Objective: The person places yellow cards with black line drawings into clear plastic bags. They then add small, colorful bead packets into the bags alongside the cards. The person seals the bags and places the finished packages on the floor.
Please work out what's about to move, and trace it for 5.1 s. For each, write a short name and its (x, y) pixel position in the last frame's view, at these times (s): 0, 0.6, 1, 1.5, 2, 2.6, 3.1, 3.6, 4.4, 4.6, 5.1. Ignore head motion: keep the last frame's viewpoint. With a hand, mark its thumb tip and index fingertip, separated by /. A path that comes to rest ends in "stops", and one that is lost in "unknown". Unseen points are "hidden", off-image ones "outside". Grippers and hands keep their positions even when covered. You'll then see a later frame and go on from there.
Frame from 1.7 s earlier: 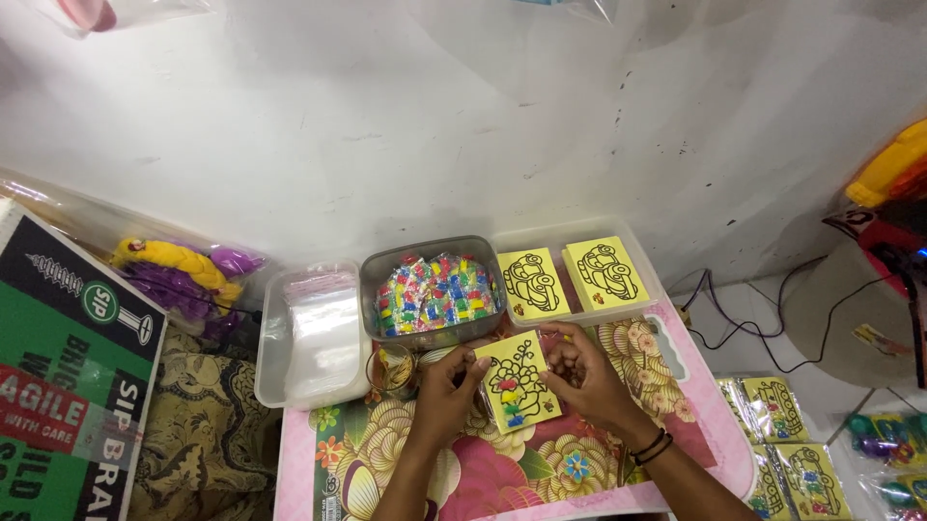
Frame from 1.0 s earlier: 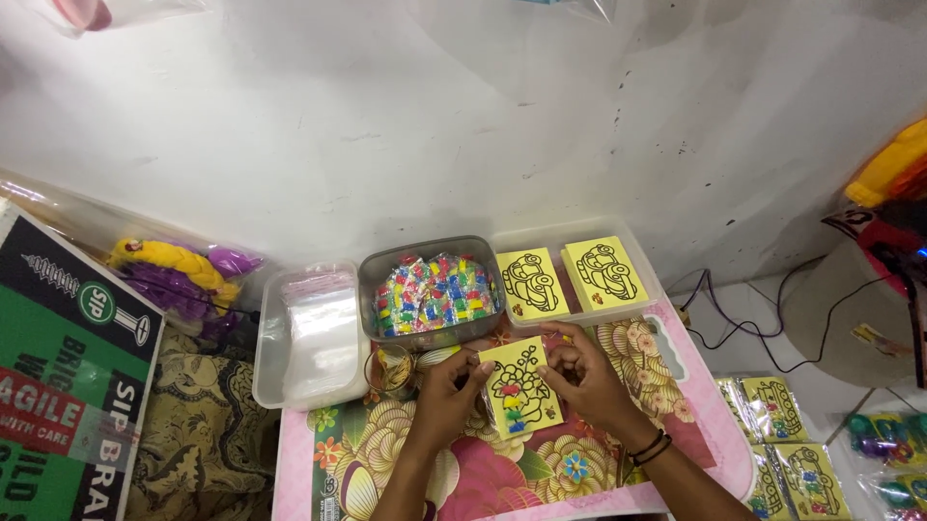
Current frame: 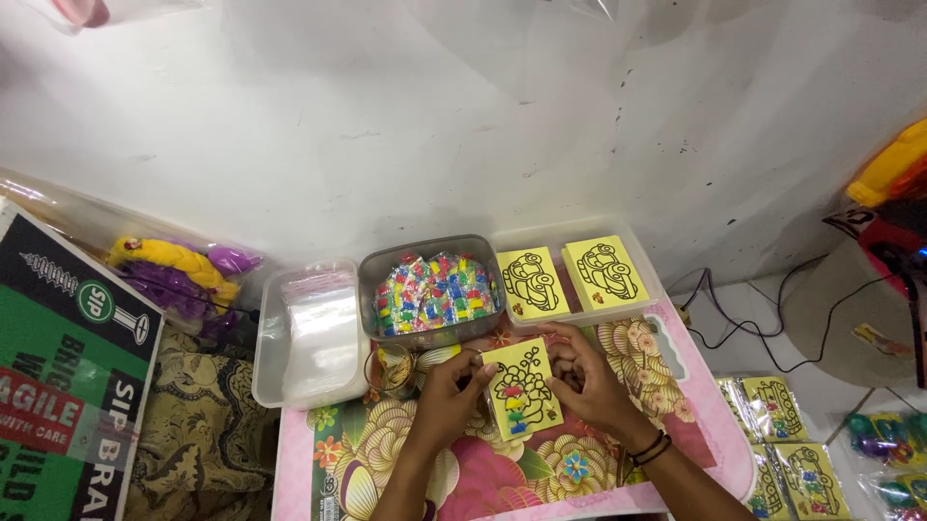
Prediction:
right hand: (548, 385)/(539, 327) (534, 381)/(536, 325) (544, 374)/(546, 320) (549, 369)/(551, 322) (546, 370)/(544, 326) (550, 362)/(547, 366) (547, 366)/(547, 372) (552, 361)/(542, 362) stops

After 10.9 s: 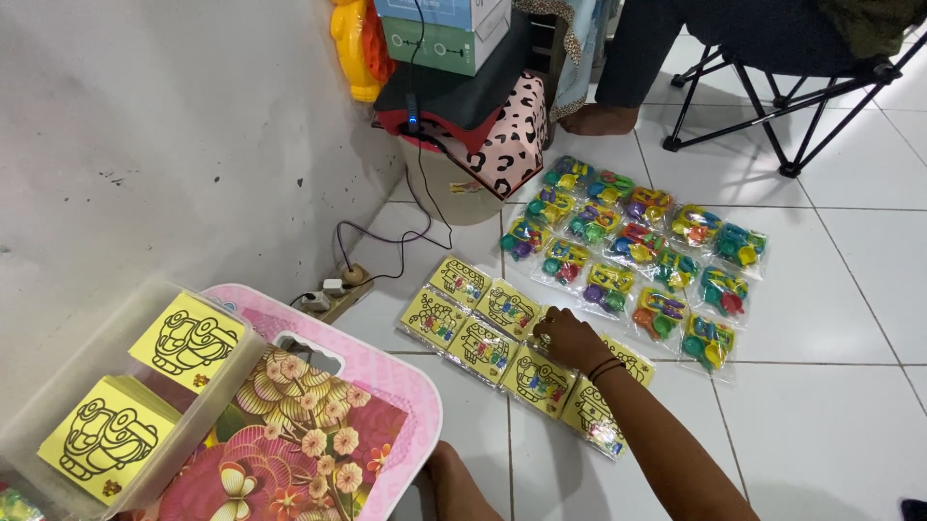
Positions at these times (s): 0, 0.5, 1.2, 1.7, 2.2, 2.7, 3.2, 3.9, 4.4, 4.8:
right hand: (550, 344)/(537, 337) (532, 370)/(530, 368) (403, 403)/(392, 388) outside (218, 517)/(239, 504) (221, 490)/(233, 486) (206, 482)/(227, 469) outside outside outside

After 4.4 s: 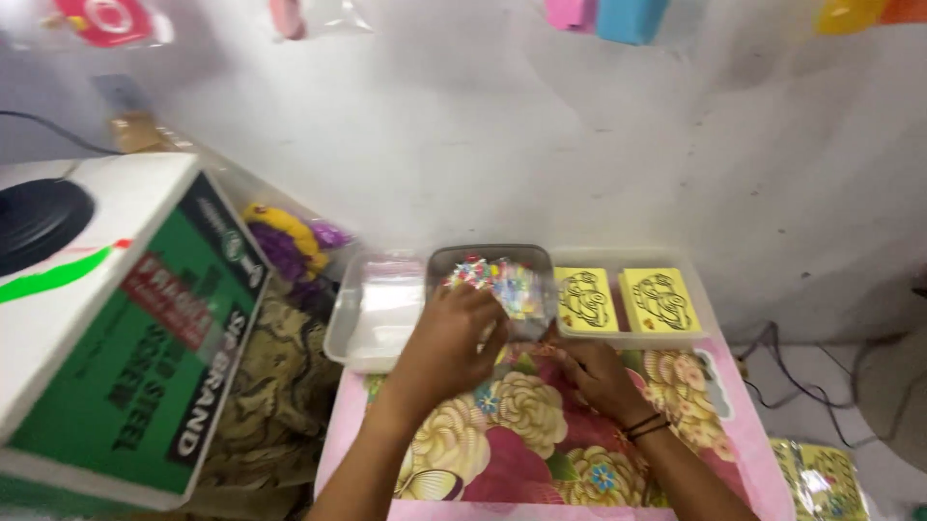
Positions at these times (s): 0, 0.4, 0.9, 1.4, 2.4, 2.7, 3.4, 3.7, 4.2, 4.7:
clear plastic bag: (500, 330) (554, 382) (515, 394) (514, 391) (547, 374) (555, 368) (558, 367) (557, 369) (553, 370) (558, 361)
left hand: (503, 330)/(497, 333) (548, 397)/(542, 392) (458, 402)/(449, 421) (465, 395)/(454, 399) (523, 386)/(532, 374) (527, 363)/(536, 373) (529, 365)/(523, 386) (527, 369)/(527, 382) (504, 360)/(516, 394) (525, 367)/(533, 379)
right hand: (565, 347)/(564, 375) (571, 370)/(566, 363) (567, 371)/(563, 366) (566, 370)/(565, 368) (588, 352)/(583, 352) (593, 353)/(584, 357) (601, 349)/(596, 356) (602, 353)/(584, 353) (606, 339)/(576, 342) (601, 350)/(580, 336)

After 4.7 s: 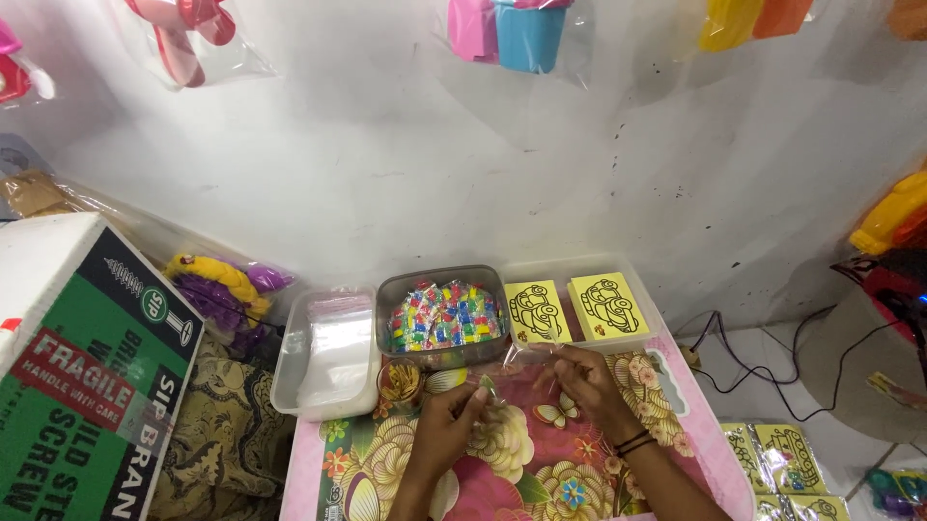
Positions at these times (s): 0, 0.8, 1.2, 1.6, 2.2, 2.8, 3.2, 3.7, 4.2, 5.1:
yellow card with car drawing: (536, 311) (536, 311) (536, 311) (536, 311) (536, 311) (536, 311) (536, 311) (536, 311) (534, 300) (555, 270)
left hand: (484, 393)/(494, 403) (451, 389)/(461, 419) (485, 397)/(494, 400) (495, 403)/(488, 411) (497, 410)/(494, 415) (494, 406)/(494, 413) (485, 403)/(485, 410) (477, 406)/(479, 408) (479, 401)/(479, 406) (478, 396)/(480, 404)
right hand: (555, 366)/(535, 353) (568, 350)/(537, 346) (565, 355)/(537, 348) (566, 355)/(539, 353) (572, 352)/(536, 346) (609, 347)/(576, 338) (578, 301)/(574, 301) (549, 314)/(582, 334) (563, 304)/(571, 302) (578, 280)/(577, 233)

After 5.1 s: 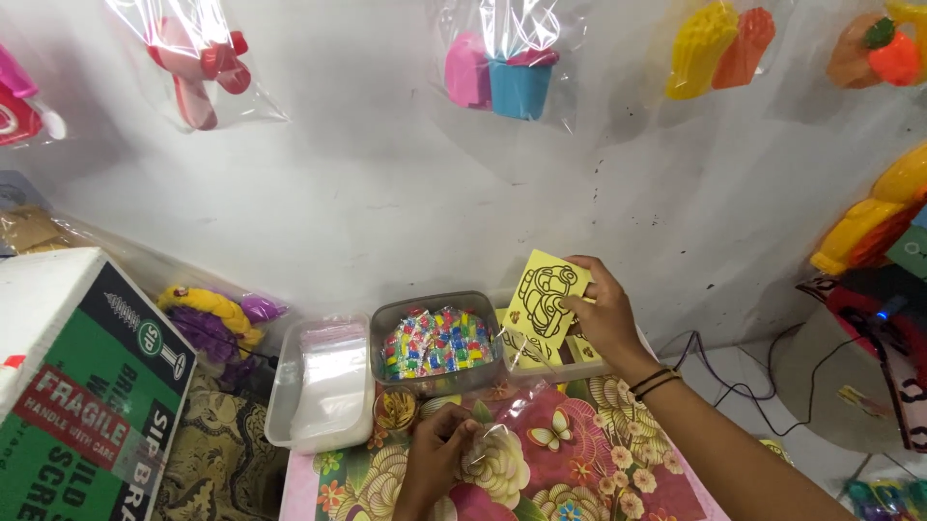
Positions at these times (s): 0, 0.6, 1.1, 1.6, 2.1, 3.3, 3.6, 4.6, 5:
clear plastic bag: (507, 414) (489, 402) (491, 402) (492, 401) (491, 405) stops
yellow card with car drawing: (546, 298) (543, 298) (541, 307) (535, 316) (525, 329) (508, 363) (504, 375) (493, 394) (488, 403)
left hand: (476, 423)/(478, 431) (471, 415)/(473, 422) (472, 414)/(473, 421) (472, 416)/(473, 420) (475, 417)/(476, 425) (493, 435)/(484, 412) (485, 427)/(487, 421) (489, 432)/(484, 429) (486, 432)/(485, 429)
right hand: (568, 306)/(564, 263) (572, 303)/(574, 281) (571, 308)/(571, 289) (564, 314)/(563, 294) (551, 326)/(549, 304) (529, 347)/(529, 333) (532, 350)/(527, 342) (523, 369)/(516, 359) (521, 373)/(512, 368)

